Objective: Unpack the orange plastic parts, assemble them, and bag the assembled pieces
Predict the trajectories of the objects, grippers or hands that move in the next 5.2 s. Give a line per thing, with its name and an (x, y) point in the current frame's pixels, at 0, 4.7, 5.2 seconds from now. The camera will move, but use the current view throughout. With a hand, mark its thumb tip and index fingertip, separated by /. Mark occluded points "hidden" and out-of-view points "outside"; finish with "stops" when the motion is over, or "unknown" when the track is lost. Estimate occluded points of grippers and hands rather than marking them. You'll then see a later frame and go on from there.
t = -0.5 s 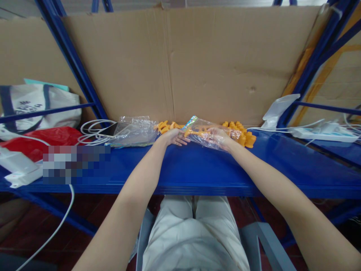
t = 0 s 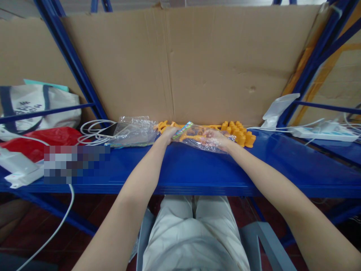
right hand: (200, 140)/(203, 136) (211, 132)/(216, 128) (207, 133)/(210, 130)

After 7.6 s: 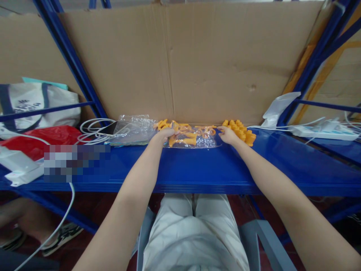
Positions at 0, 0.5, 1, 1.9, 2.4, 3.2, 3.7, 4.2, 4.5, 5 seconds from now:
clear plastic bag with colorful header: (193, 138) (192, 139) (191, 139) (193, 141) (194, 142) (195, 143) (195, 144) (200, 143) stops
orange plastic part with flared end: (184, 141) (182, 141) (181, 142) (182, 142) (184, 143) (186, 144) (186, 145) (190, 145) (195, 145) (196, 145)
orange plastic part with thick handle: hidden hidden hidden (225, 116) (212, 129) (211, 139) (211, 141) (221, 138) (221, 138) (213, 133)
right hand: (220, 134)/(214, 129) (210, 138)/(203, 132) (212, 137)/(204, 134) (217, 118)/(222, 113) (215, 136)/(216, 136) (217, 141)/(216, 140) (218, 143)/(217, 143) (223, 137)/(225, 123) (223, 137)/(225, 125) (219, 136)/(218, 136)

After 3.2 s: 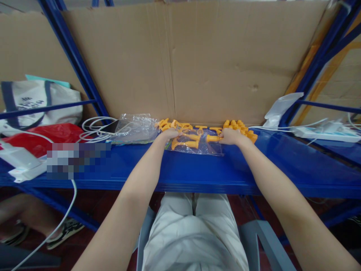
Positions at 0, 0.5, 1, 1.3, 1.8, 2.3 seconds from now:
clear plastic bag with colorful header: (196, 143) (196, 144) (201, 143) stops
orange plastic part with flared end: (187, 144) (187, 144) (191, 145) (196, 145) stops
orange plastic part with thick handle: (213, 139) (212, 140) (222, 138) (222, 138) (214, 133) (211, 132)
left hand: (182, 135)/(181, 135) (182, 134)/(183, 131) (184, 131)/(181, 122) (197, 132)/(195, 128) (195, 130)/(193, 131) (195, 129)/(195, 131)
right hand: (218, 141)/(218, 140) (220, 143)/(218, 143) (224, 137)/(226, 123) (224, 137)/(226, 125) (220, 136)/(220, 136) (218, 137)/(217, 140)

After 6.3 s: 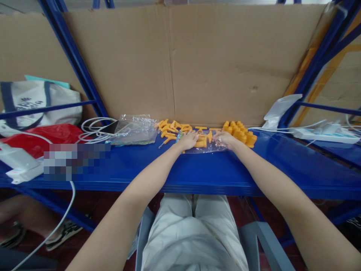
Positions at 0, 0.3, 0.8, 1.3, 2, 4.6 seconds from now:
left hand: (198, 135)/(199, 133) (198, 137)/(199, 132) (197, 137)/(198, 140) (197, 137)/(198, 140) (192, 132)/(196, 135) (200, 140)/(201, 142)

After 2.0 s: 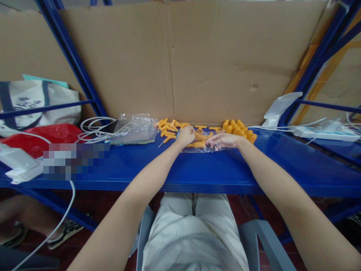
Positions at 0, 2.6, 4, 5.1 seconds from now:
slim orange plastic tool: (214, 129) (214, 129) (223, 137) (210, 140)
left hand: (192, 131)/(195, 134) (200, 139)/(201, 141) (197, 136)/(201, 136) (201, 130)/(196, 133)
right hand: (208, 143)/(204, 144) (217, 138)/(215, 134) (222, 140)/(220, 136) (208, 142)/(211, 142)

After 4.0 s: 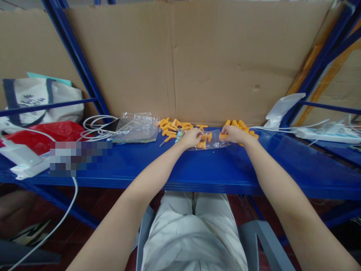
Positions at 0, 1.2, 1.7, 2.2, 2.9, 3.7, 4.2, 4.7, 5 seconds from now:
slim orange plastic tool: (224, 137) (211, 139) (213, 142) (213, 142) (206, 143) hidden hidden hidden hidden
right hand: (223, 140)/(221, 136) (210, 142)/(212, 142) (210, 138)/(210, 140) (219, 140)/(223, 140) (207, 141)/(218, 146) (210, 139)/(208, 140) (219, 133)/(215, 133) (205, 127)/(199, 126) (202, 132)/(195, 130)

